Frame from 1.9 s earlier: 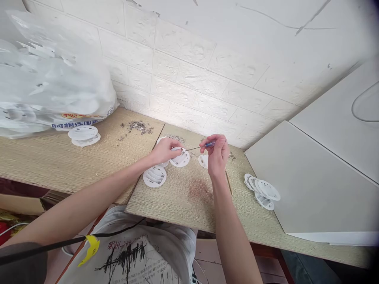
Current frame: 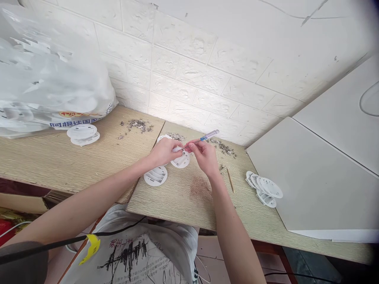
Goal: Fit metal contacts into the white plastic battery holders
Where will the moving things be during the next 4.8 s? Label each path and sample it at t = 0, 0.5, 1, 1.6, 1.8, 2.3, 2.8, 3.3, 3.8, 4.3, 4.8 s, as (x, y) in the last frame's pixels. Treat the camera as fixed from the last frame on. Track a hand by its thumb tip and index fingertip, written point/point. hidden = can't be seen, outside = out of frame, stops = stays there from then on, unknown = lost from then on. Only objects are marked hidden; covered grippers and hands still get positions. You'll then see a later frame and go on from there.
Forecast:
round white plastic battery holder: (180, 159) (180, 159) (182, 158) (181, 159) (181, 159) (181, 158) (180, 158) (181, 159) (181, 158) (180, 156) (181, 151)
small blue-purple screwdriver: (202, 140) (200, 140) (206, 137) (204, 139) (202, 140) (200, 142) (203, 139) (201, 140) (199, 141) (196, 146) (202, 148)

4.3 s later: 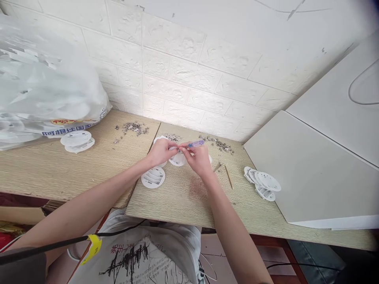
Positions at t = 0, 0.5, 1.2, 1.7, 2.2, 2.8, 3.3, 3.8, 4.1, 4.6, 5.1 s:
round white plastic battery holder: (177, 157) (177, 151) (177, 143) (182, 160) (181, 181) (183, 181) (183, 181) (181, 146) (179, 143) (272, 173) hidden
small blue-purple screwdriver: (191, 146) (198, 147) (192, 154) (212, 147) (216, 147) (212, 146) (210, 146) (204, 148) (195, 151) (294, 178) hidden
left hand: (178, 151)/(182, 151) (177, 147)/(176, 146) (176, 143)/(177, 142) (182, 155)/(184, 157) (183, 177)/(186, 179) (182, 174)/(182, 177) (182, 173)/(182, 175) (183, 140)/(180, 138) (179, 139)/(177, 134) (170, 151)/(167, 151) (172, 160)/(170, 152)
right hand: (179, 147)/(177, 152) (189, 140)/(185, 140) (181, 146)/(181, 146) (203, 136)/(200, 136) (208, 136)/(205, 135) (202, 136)/(199, 136) (199, 138)/(197, 138) (195, 137)/(190, 140) (186, 142)/(186, 141) (282, 173)/(280, 169) unknown

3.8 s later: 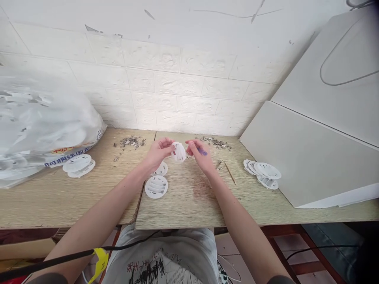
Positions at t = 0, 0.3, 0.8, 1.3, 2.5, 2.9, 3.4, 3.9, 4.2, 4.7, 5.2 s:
round white plastic battery holder: (178, 152) (177, 149) (269, 162) hidden (268, 167) stops
small blue-purple screwdriver: (200, 151) (193, 155) (291, 163) hidden hidden (188, 154) stops
round white plastic battery holder: (159, 168) (159, 168) (159, 168) (159, 168) (178, 154) (171, 151) (170, 153) (170, 154) (170, 153) (168, 157) (172, 156)
left hand: (178, 147)/(175, 145) (175, 146)/(173, 142) (169, 159)/(166, 159) (172, 167)/(169, 160) (177, 147)/(181, 146) (167, 141)/(173, 144) (172, 149)/(175, 146) (172, 155)/(174, 148) (172, 154)/(173, 148) (175, 153)/(172, 150) (178, 156)/(176, 149)
right hand: (189, 142)/(186, 145) (182, 148)/(182, 147) (279, 161)/(277, 157) unknown

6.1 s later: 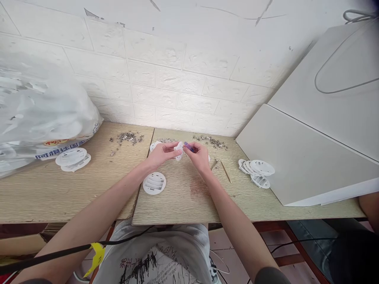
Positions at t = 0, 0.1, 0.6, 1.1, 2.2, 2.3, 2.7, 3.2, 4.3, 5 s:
round white plastic battery holder: (179, 151) (179, 151) (180, 152) (180, 152) (177, 154) (176, 154) (182, 152) (181, 151) (179, 150) (172, 145)
left hand: (183, 151)/(184, 143) (184, 153)/(184, 143) (186, 157)/(186, 145) (186, 154)/(185, 145) (182, 151)/(181, 147) (182, 151)/(180, 147) (185, 153)/(187, 146) (184, 151)/(185, 146) (179, 145)/(183, 150) (168, 135)/(174, 140)
right hand: (184, 147)/(184, 149) (184, 148)/(184, 150) (184, 148)/(184, 149) (184, 148)/(184, 149) (182, 147)/(183, 148) (182, 148)/(183, 149) (185, 147)/(187, 150) (183, 147)/(184, 151) (181, 149)/(184, 152) (194, 138)/(188, 142)

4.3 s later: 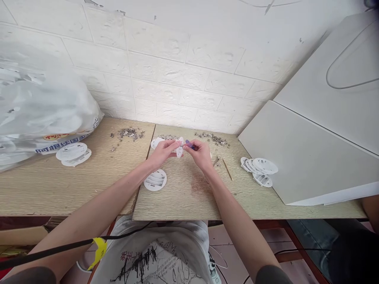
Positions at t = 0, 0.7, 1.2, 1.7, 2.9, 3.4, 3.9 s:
small blue-purple screwdriver: (192, 146) (198, 144) (197, 139) (196, 143) (202, 141) stops
round white plastic battery holder: (180, 147) (173, 142) (172, 142) (175, 144) (173, 141) stops
left hand: (181, 141)/(185, 147) (169, 131)/(176, 136) (168, 132)/(175, 138) (174, 134)/(179, 140) (168, 132)/(175, 136) stops
right hand: (183, 146)/(186, 149) (196, 134)/(190, 138) (204, 131)/(193, 136) (183, 143)/(184, 144) (189, 140)/(189, 141) stops

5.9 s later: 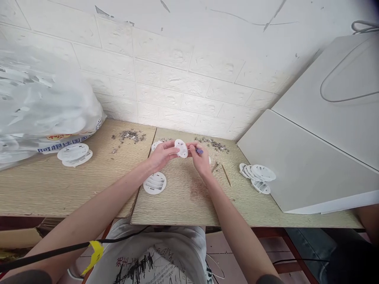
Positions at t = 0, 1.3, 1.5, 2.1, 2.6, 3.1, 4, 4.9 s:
small blue-purple screwdriver: (197, 150) (207, 148) (207, 148) (216, 147) (218, 155) (219, 156) (203, 153) (197, 155)
round white plastic battery holder: (181, 148) (175, 169) (175, 169) (177, 171) (178, 165) (180, 161) (176, 151) (179, 153)
left hand: (181, 149)/(184, 144) (175, 165)/(181, 170) (176, 166)/(182, 170) (178, 166)/(182, 169) (178, 160)/(180, 156) (178, 155)/(179, 153) (173, 150)/(178, 149) (174, 150)/(176, 156)
right hand: (189, 144)/(187, 146) (197, 140)/(196, 141) (198, 140)/(197, 141) (213, 137)/(203, 140) (221, 151)/(218, 148) (221, 153)/(218, 151) (187, 148)/(185, 146) (181, 152)/(181, 151)

